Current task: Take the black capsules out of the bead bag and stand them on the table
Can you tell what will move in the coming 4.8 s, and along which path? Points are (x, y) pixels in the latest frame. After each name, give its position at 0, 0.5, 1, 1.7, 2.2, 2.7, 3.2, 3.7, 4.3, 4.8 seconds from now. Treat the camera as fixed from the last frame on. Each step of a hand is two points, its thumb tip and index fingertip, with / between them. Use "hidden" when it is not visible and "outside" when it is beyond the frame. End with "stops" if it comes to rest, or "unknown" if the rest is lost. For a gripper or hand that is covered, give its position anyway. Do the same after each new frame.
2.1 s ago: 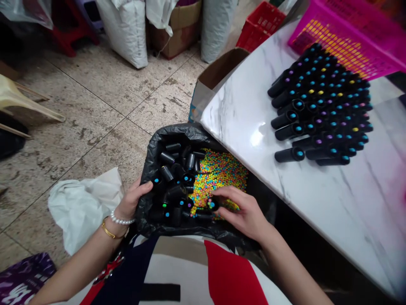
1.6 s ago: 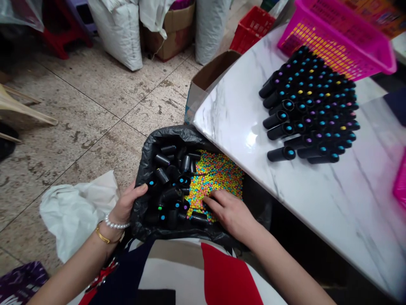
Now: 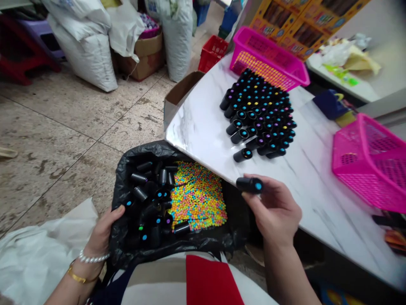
black capsule: (249, 185) (253, 159) stops
black capsule: (182, 228) (182, 228) (193, 207) (194, 211) (257, 189) (260, 192) (265, 180) (263, 163) stops
left hand: (127, 204)/(133, 197) (128, 204)/(134, 194) (128, 205)/(134, 192) (128, 204)/(135, 192) (131, 203)/(136, 194) (132, 204)/(136, 195) (131, 204)/(136, 195) (130, 203)/(136, 195) (130, 206)/(134, 191) (129, 203)/(135, 188)
right hand: (243, 191)/(251, 179) (244, 177)/(250, 188) (196, 212)/(187, 202) (200, 215)/(193, 204) (252, 197)/(261, 185) (254, 196)/(265, 185) (259, 189)/(269, 177) (243, 190)/(247, 195) (170, 185)/(168, 172) (178, 189)/(166, 178)

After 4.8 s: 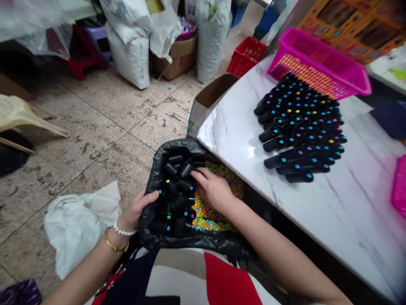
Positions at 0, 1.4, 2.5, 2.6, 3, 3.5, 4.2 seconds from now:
bead tray lined with black bag: (200, 198) (247, 243) (240, 213) (239, 211) (247, 214) (257, 213) (257, 213)
black capsule: (195, 172) (205, 215) (248, 208) (249, 208) (245, 213) (246, 213) (300, 176)
left hand: (159, 191)/(164, 178) (163, 200)/(168, 186) (158, 189)/(160, 187) (159, 189)/(161, 187) (175, 189)/(175, 184) unknown
right hand: (202, 187)/(192, 175) (210, 218)/(200, 212) (257, 215)/(250, 200) (256, 215)/(249, 200) (247, 220)/(247, 208) (250, 222)/(249, 210) (296, 181)/(303, 179)

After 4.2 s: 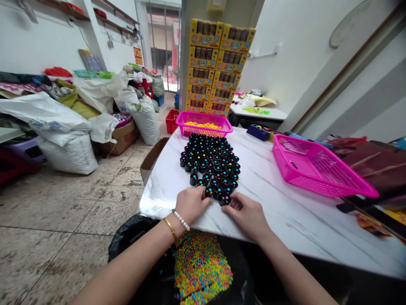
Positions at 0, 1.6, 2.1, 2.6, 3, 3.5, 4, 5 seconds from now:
bead tray lined with black bag: (181, 267) (181, 267) (181, 267) (200, 293) (225, 301) (241, 296) (251, 294) (257, 290)
black capsule: hidden hidden hidden (199, 251) (213, 253) (234, 268) (226, 290) (272, 279)
right hand: (224, 206)/(227, 200) (246, 177)/(244, 179) (243, 153)/(238, 154) (282, 234)/(275, 230) (220, 263)/(218, 255) (242, 270)/(229, 258) (233, 296)/(222, 282) (278, 288)/(268, 267)

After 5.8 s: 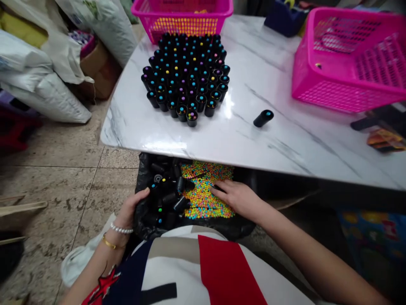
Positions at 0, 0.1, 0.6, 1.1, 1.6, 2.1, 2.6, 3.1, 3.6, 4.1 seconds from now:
bead tray lined with black bag: (197, 197) (196, 198) (193, 197) (188, 197) (191, 200) (190, 201) (194, 197) (189, 194) stops
black capsule: (218, 189) (218, 193) (222, 197) (218, 206) (242, 191) (261, 128) stops
black capsule: hidden hidden hidden hidden hidden hidden hidden hidden (212, 187) (211, 204)
left hand: (152, 192)/(158, 188) (152, 191)/(159, 189) (150, 192)/(156, 188) (146, 189)/(151, 181) (148, 196)/(152, 189) (151, 193)/(153, 186) (149, 190)/(154, 186) (145, 191)/(151, 187) stops
right hand: (222, 198)/(212, 192) (222, 198)/(215, 193) (224, 201)/(220, 194) (223, 208)/(214, 206) (241, 192)/(237, 179) (257, 143)/(270, 134) (185, 205)/(181, 198) (211, 198)/(207, 192) (212, 199)/(205, 193) (216, 208)/(204, 198)

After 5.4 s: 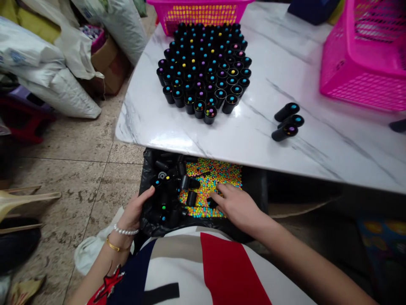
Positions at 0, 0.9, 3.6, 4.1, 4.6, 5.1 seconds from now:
bead tray lined with black bag: (203, 193) (198, 194) hidden (239, 187) (237, 187) (229, 195)
black capsule: (213, 202) (210, 196) (296, 132) (353, 139) hidden hidden
right hand: (220, 202)/(214, 196) (218, 198)/(209, 193) (280, 133)/(304, 107) (328, 140)/(310, 127) (313, 116)/(299, 105) (255, 190)/(240, 178)

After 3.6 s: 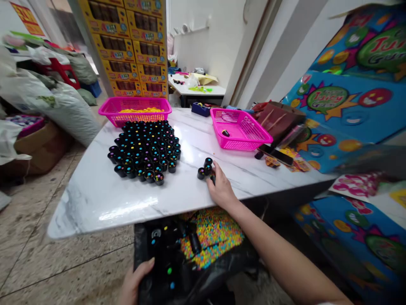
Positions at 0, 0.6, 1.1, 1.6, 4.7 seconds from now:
bead tray lined with black bag: hidden (203, 234) (201, 234) (196, 248) (153, 271)
black capsule: (213, 178) (230, 181) hidden hidden hidden
right hand: (209, 179)/(213, 161) (228, 178)/(218, 173) (221, 163)/(212, 159) (209, 231)/(195, 225) (190, 169)/(192, 160)

